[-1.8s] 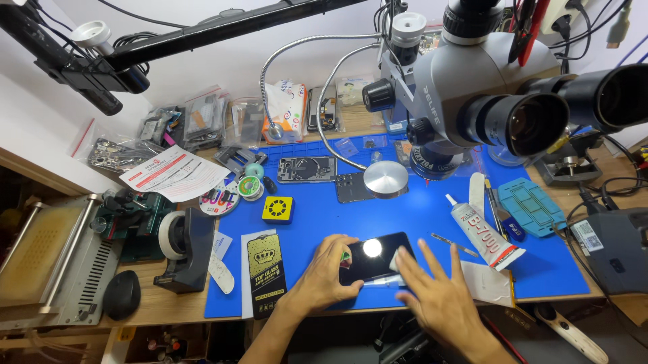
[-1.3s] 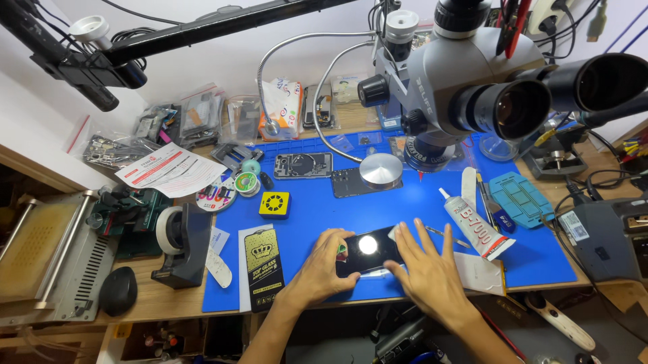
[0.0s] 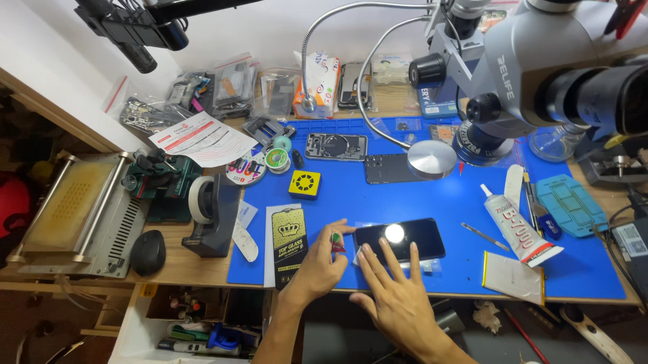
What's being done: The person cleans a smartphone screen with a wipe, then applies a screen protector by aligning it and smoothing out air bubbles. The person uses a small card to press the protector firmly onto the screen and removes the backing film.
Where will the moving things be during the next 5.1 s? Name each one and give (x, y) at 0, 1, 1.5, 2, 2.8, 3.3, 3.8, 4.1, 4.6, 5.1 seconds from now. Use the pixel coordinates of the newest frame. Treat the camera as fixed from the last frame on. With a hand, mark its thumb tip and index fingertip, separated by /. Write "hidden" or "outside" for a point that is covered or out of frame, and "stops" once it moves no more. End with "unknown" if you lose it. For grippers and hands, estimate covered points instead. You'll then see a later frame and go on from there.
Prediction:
small white wet wipe: (360, 257) (390, 290) (390, 290) (390, 290) (386, 285) hidden hidden hidden hidden hidden
small white dry wipe: hidden hidden hidden (387, 271) (402, 270) (402, 272) (393, 284) (398, 269) (418, 249) (417, 248)
green and pink wipe packet: (337, 243) (391, 258) (385, 270) (370, 271) (373, 320) (375, 350) stops
left hand: (337, 255)/(342, 245) (384, 265)/(382, 243) (385, 257)/(392, 266) (372, 259)/(376, 267) (390, 305)/(389, 286) (401, 314)/(398, 297) (390, 272)/(394, 279) (399, 275)/(393, 259) (344, 232)/(342, 219) (346, 235)/(344, 221)
right hand: (349, 296)/(359, 254) (388, 281)/(399, 232) (390, 275)/(392, 272) (395, 272)/(397, 269) (405, 268)/(399, 273) (406, 271)/(407, 288) (396, 285)/(403, 290) (400, 279)/(394, 273) (425, 255)/(424, 251) (412, 278)/(416, 247)

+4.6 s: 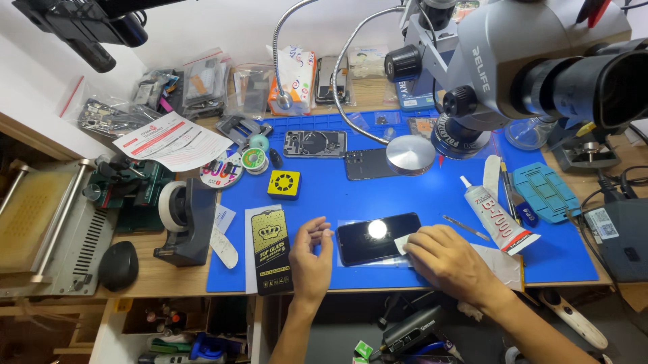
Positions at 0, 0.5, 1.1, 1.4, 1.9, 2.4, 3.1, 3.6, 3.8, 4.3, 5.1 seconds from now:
small white dry wipe: (402, 245) (401, 244) (373, 246) (380, 247) (410, 228) (410, 213) (357, 249) (371, 227) (347, 233) (348, 221) (373, 236)
left hand: (327, 232)/(323, 219) (329, 235)/(327, 220) (327, 235)/(327, 222) (331, 236)/(337, 218) (340, 240)/(339, 219) (334, 239)/(339, 220) (324, 237)/(331, 217) (323, 240)/(333, 215) (318, 238)/(325, 215) (309, 234)/(314, 214) (313, 234)/(319, 215)
right hand: (408, 251)/(407, 247) (397, 274)/(400, 244) (368, 282)/(368, 247) (373, 287)/(374, 249) (397, 263)/(407, 225) (397, 243)/(408, 212) (341, 291)/(353, 248) (353, 269)/(365, 228) (337, 271)/(343, 233) (333, 258)/(344, 220) (361, 279)/(369, 238)

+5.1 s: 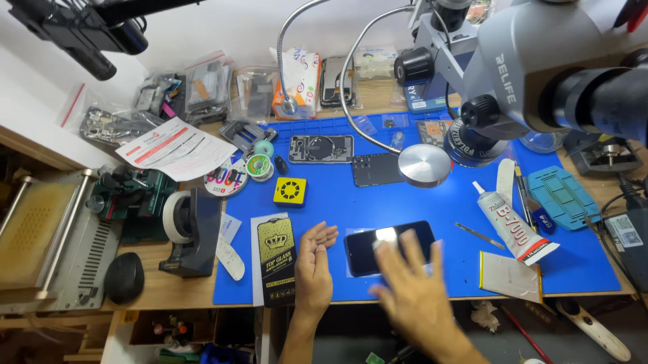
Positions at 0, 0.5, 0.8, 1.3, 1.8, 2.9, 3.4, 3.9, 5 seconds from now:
small white dry wipe: (383, 246) (401, 244) (413, 248) (366, 258) (417, 250) (434, 253) (422, 218) (362, 236) (359, 239)
left hand: (320, 244)/(326, 224) (322, 244)/(328, 224) (322, 245)/(327, 224) (339, 251)/(347, 227) (335, 251)/(349, 227) (335, 255)/(350, 229) (331, 254)/(345, 226) (319, 244)/(322, 220) (327, 241)/(332, 217)
right hand: (370, 290)/(378, 249) (381, 290)/(390, 246) (395, 288)/(409, 247) (358, 301)/(362, 261) (395, 286)/(411, 246) (417, 289)/(430, 251) (403, 247)/(418, 216) (342, 272)/(356, 235) (352, 275)/(356, 238)

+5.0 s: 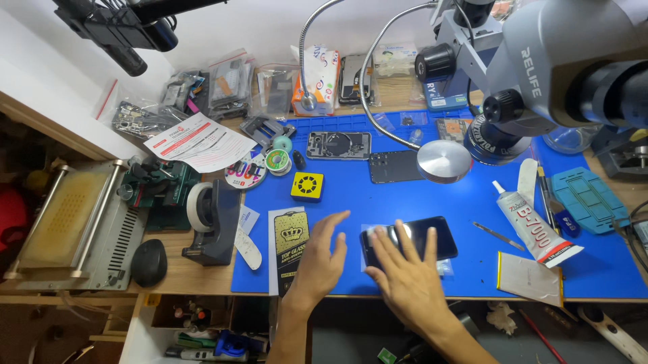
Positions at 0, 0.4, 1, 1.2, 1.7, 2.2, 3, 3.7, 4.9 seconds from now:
small white dry wipe: (375, 235) (436, 240) (435, 253) (434, 257) (429, 251) (380, 279) (380, 266) (395, 230) (366, 252)
left hand: (342, 235)/(348, 212) (387, 278)/(377, 224) (378, 276)/(379, 254) (378, 263)/(366, 277) (379, 275)/(372, 283) (343, 264)/(348, 249) (357, 277)/(354, 266) (391, 295)/(353, 254) (343, 279)/(346, 262)
right hand: (366, 270)/(371, 233) (425, 278)/(434, 237) (426, 285)/(432, 252) (436, 281)/(430, 256) (448, 262)/(426, 254) (378, 325)/(374, 284) (389, 317)/(377, 270) (391, 273)/(389, 231) (366, 296)/(358, 253)

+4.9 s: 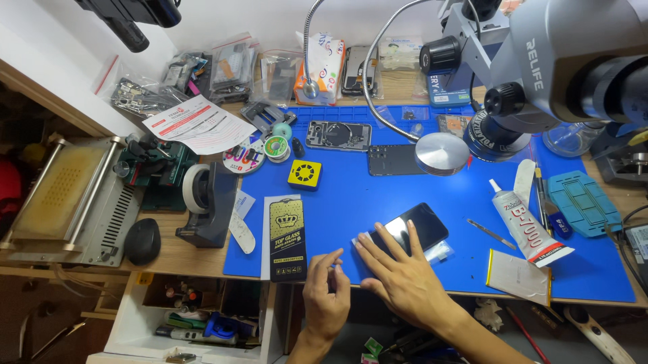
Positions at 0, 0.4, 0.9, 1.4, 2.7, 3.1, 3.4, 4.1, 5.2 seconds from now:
small white dry wipe: (361, 242) (378, 269) (405, 246) (426, 237) (416, 216) (380, 247) (367, 248) (357, 250) (378, 269)
clear plastic sleeve: (433, 254) (451, 259) stops
left hand: (337, 267)/(341, 250) (348, 268)/(347, 239) (381, 278)/(355, 240) (379, 281)/(355, 243) (376, 283)/(354, 244) (379, 282)/(354, 243) (376, 285)/(354, 243) (370, 301)/(349, 239) (305, 255)/(274, 229)
right hand: (359, 284)/(354, 242) (381, 318)/(374, 272) (400, 297)/(399, 252) (417, 281)/(420, 236) (399, 253)/(410, 214) (377, 291)/(374, 248) (368, 292)/(363, 254) (354, 294)/(350, 252) (373, 322)/(373, 274)

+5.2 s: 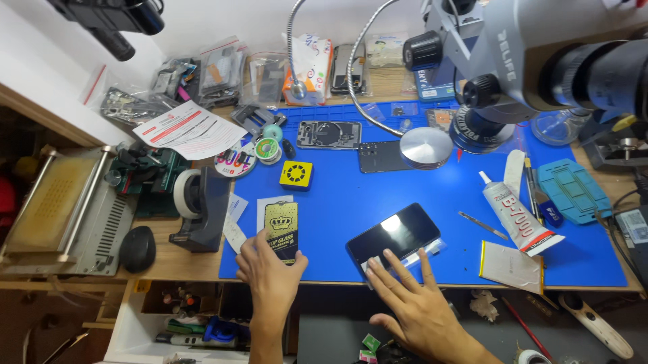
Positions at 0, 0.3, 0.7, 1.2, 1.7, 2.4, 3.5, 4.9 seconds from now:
small white dry wipe: (371, 266) (372, 269) (405, 243) (375, 264) (418, 230) (424, 236) (364, 234) (421, 218)
glass screen protector with black and gold backing: (281, 235) (278, 231) (255, 223) (249, 231) (257, 237) (271, 239) (268, 246) (267, 247)
left hand: (299, 255)/(267, 230) (296, 255)/(264, 228) (273, 247)/(238, 218) (255, 240)/(257, 207) (261, 239)/(274, 210) (272, 238)/(287, 211) (235, 240)/(286, 213) (235, 242)/(285, 215)
right hand: (367, 319)/(365, 271) (368, 321)/(367, 273) (396, 283)/(401, 241) (369, 311)/(369, 268) (409, 267)/(412, 230) (413, 282)/(420, 238) (355, 276)/(359, 235) (409, 256)/(416, 218)

